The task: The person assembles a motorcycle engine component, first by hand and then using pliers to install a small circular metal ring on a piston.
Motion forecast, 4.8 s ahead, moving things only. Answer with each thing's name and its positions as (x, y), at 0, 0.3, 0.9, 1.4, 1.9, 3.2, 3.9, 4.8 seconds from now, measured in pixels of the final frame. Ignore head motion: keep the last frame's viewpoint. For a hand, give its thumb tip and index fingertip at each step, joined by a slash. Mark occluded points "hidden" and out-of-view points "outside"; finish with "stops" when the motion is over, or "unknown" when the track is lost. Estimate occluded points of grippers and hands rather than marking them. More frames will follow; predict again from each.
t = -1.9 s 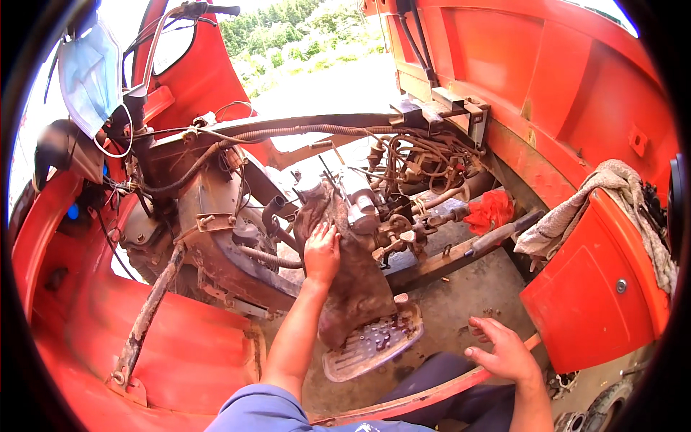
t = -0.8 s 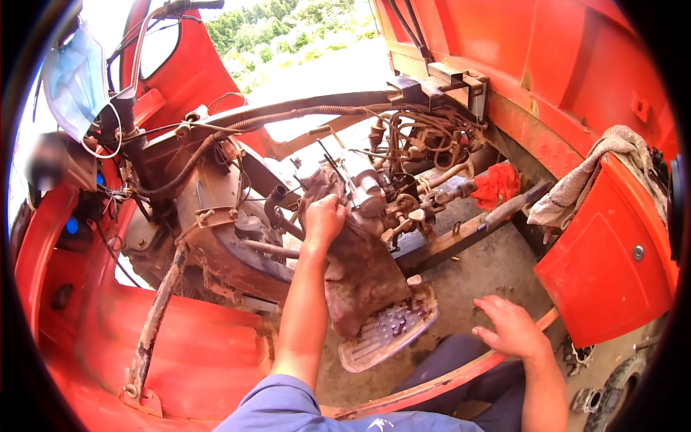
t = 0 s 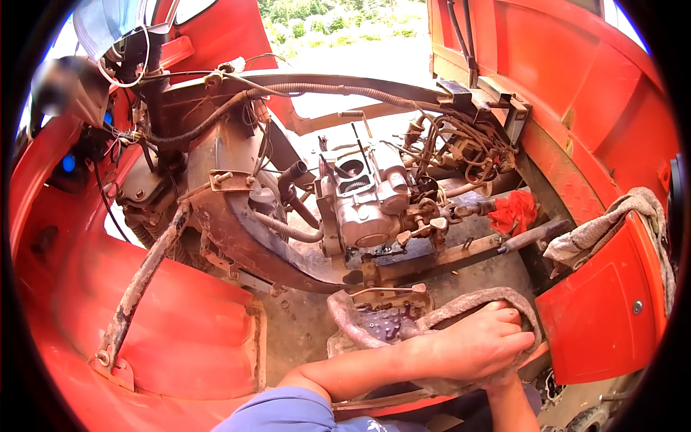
dirty brown rag: (453, 313) (515, 299) (492, 277) (353, 264) (352, 276) (339, 280) (379, 252) (357, 241)
left hand: (507, 359)/(524, 342) (545, 346)/(554, 288) (473, 282)/(472, 268) (361, 175)/(352, 170) (347, 216)/(346, 208) (322, 209)/(327, 193) (370, 205)/(371, 193) (351, 156)/(363, 160)
right hand: (496, 333)/(487, 302) (559, 320)/(552, 293) (491, 319)/(480, 283) (437, 337)/(444, 306) (438, 343)/(437, 320) (441, 343)/(438, 319) (393, 285)/(403, 243) (407, 329)/(401, 318)

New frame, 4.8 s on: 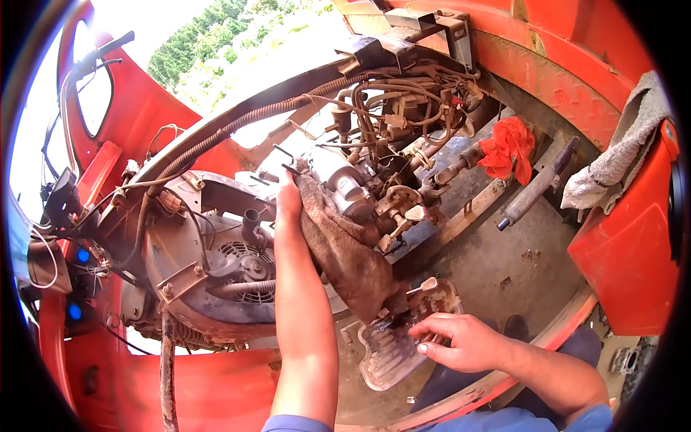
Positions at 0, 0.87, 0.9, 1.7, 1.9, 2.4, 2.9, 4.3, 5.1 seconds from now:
dirty brown rag: (348, 254) (349, 264) (348, 263) (340, 258) (342, 271) (339, 279) (320, 258) (304, 268) (297, 258)
silver piston: (329, 166) (329, 166) (329, 166) (329, 166) (329, 166) (329, 166) (329, 166) (298, 199) (286, 189)
left hand: (298, 169)/(313, 167) (305, 203)/(295, 201) (307, 202)/(297, 198) (299, 237)/(294, 226) (303, 249)/(300, 237) (307, 250)/(300, 235) (319, 248)/(314, 230) (288, 267)/(280, 263) (285, 253)/(271, 247)
right hand: (422, 350)/(415, 335) (419, 358)/(412, 337) (419, 362)/(412, 341) (495, 362)/(477, 334) (483, 349)/(468, 340) (435, 326)/(421, 320) (422, 271)/(412, 273) (256, 200)/(268, 194) (258, 174)/(263, 159)

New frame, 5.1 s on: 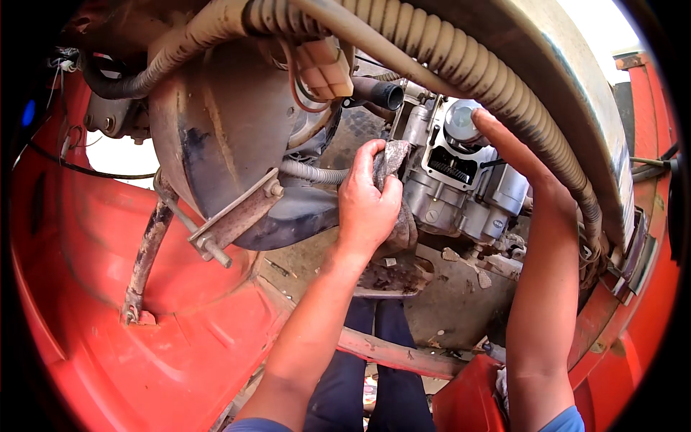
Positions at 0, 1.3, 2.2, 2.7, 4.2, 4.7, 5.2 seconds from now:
dirty brown rag: (395, 200) (398, 176) (417, 57) (428, 109) (401, 214) hidden (535, 64)
silver piston: (463, 121) (475, 129) (461, 135) (465, 133) (480, 143) stops
left hand: (388, 175)/(379, 145) (430, 107)/(431, 86) (411, 20)/outside (471, 79)/(476, 71) (439, 327)/(436, 277) unknown
right hand: (475, 101)/(493, 77) (523, 137)/(509, 113) (480, 145)/(481, 114) (484, 145)/(486, 113) (436, 354)/(429, 320) unknown

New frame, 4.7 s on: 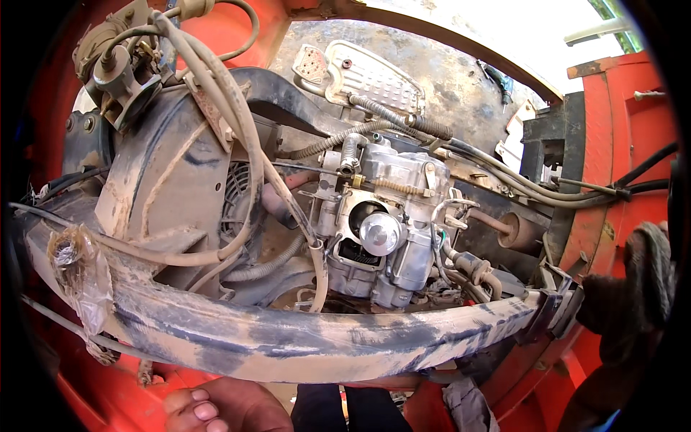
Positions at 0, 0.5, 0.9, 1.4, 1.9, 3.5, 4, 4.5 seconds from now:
dirty brown rag: (637, 297) (425, 131) (427, 137) (436, 130) (437, 143) (558, 361) (327, 412) (301, 303)
left hand: outside (227, 410)/(191, 371) (230, 417)/(200, 371) (232, 404)/(205, 362) (230, 414)/(204, 366) (187, 379)/(170, 376) (299, 410)/(315, 362) (300, 236)/(298, 232)
right hand: (614, 267)/(616, 196) (361, 190)/(339, 187) (366, 205)/(341, 209) (400, 199)/(396, 187) (392, 196)/(381, 190) (559, 364)/(571, 338) (335, 408)/(343, 385) (299, 292)/(314, 255)

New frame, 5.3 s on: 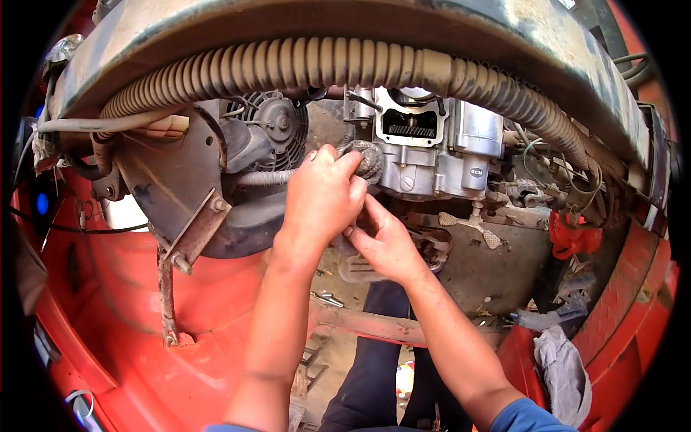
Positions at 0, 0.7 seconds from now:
dirty brown rag: (363, 173) (414, 161)
left hand: (352, 178)/(355, 155) (402, 170)/(410, 139)
right hand: (344, 227)/(351, 189) (363, 235)/(379, 197)

